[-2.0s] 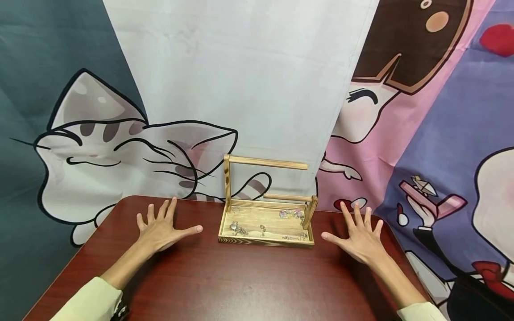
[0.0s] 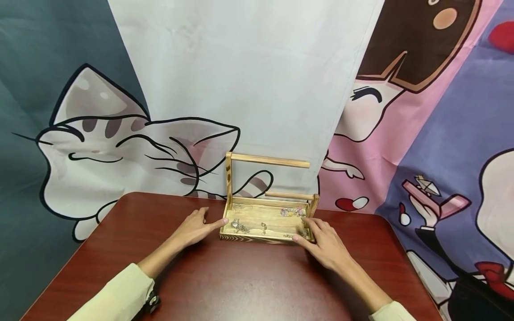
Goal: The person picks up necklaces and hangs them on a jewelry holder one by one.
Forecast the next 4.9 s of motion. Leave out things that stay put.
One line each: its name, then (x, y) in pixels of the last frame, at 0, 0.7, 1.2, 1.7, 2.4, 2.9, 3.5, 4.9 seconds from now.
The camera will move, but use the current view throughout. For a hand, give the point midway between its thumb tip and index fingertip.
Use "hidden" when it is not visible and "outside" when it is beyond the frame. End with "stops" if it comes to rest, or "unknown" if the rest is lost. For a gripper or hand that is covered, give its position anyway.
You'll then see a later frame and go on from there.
left hand: (215, 214) (222, 218) stops
right hand: (298, 229) (287, 230) (282, 230) (274, 232) (265, 243) (261, 244) (259, 232) (266, 221)

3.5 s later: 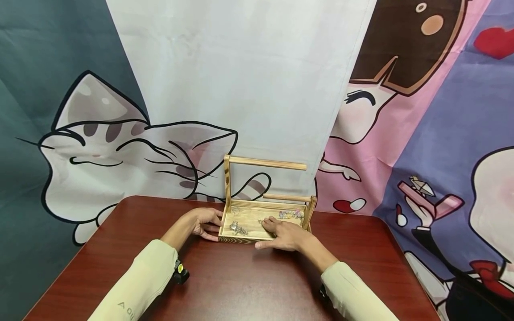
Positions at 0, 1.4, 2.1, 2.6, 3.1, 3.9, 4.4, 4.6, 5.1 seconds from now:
thin chain necklace with small pendant: (261, 223) (261, 221) (261, 220) (260, 220) (263, 221) (268, 221) (272, 218) (273, 216) (279, 211)
right hand: (258, 234) (264, 223) (263, 227) (265, 223) (271, 222) (276, 214) (276, 206) (279, 203) (282, 192)

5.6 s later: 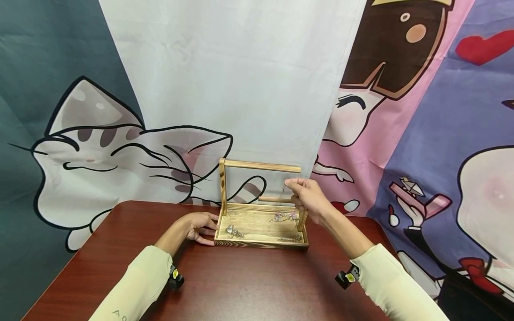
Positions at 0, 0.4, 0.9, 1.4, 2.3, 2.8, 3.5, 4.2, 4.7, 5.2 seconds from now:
thin chain necklace with small pendant: (282, 201) (287, 194) (291, 192) (298, 186) (308, 170) (308, 166) (305, 174) (301, 179) (297, 182) (293, 186)
right hand: (284, 185) (291, 181) (297, 180) (301, 170) (315, 151) (318, 145) (311, 157) (302, 161) (298, 168) (295, 176)

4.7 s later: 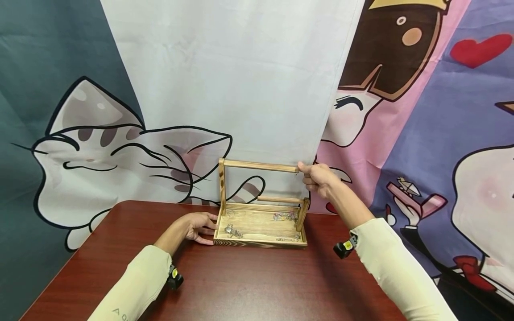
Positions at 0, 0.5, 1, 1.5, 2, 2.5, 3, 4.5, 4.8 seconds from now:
thin chain necklace with small pendant: (296, 182) (292, 186) (285, 185) (281, 183) (277, 184) (270, 183) (265, 185) (244, 178) (240, 178)
right hand: (297, 168) (294, 176) (286, 174) (283, 169) (277, 168) (270, 169) (264, 169) (243, 160) (238, 159)

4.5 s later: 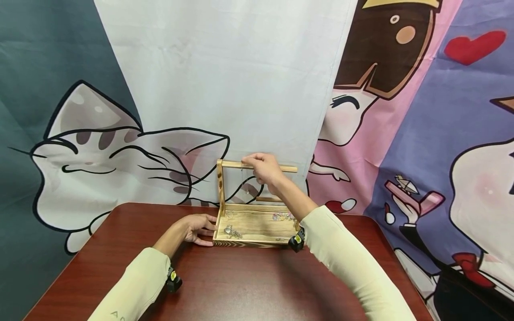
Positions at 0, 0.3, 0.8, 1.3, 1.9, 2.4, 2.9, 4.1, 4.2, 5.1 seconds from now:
thin chain necklace with small pendant: (242, 178) (238, 179) (229, 179) (226, 182) (227, 187) (228, 197) (227, 211) (232, 221) (231, 222) hidden
right hand: (240, 160) (236, 159) (227, 161) (223, 166) (223, 171) (226, 182) (224, 197) (230, 216) (229, 217) (223, 220)

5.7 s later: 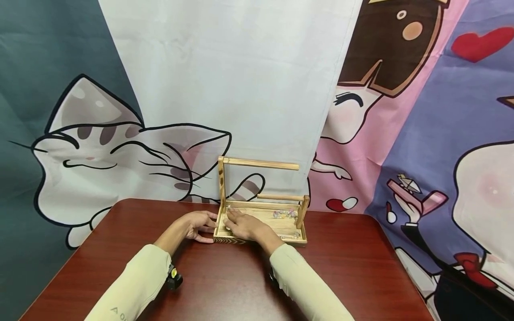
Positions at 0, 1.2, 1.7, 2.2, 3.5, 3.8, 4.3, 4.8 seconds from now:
right hand: (224, 216) (250, 226) (255, 224) (263, 226) (260, 226) stops

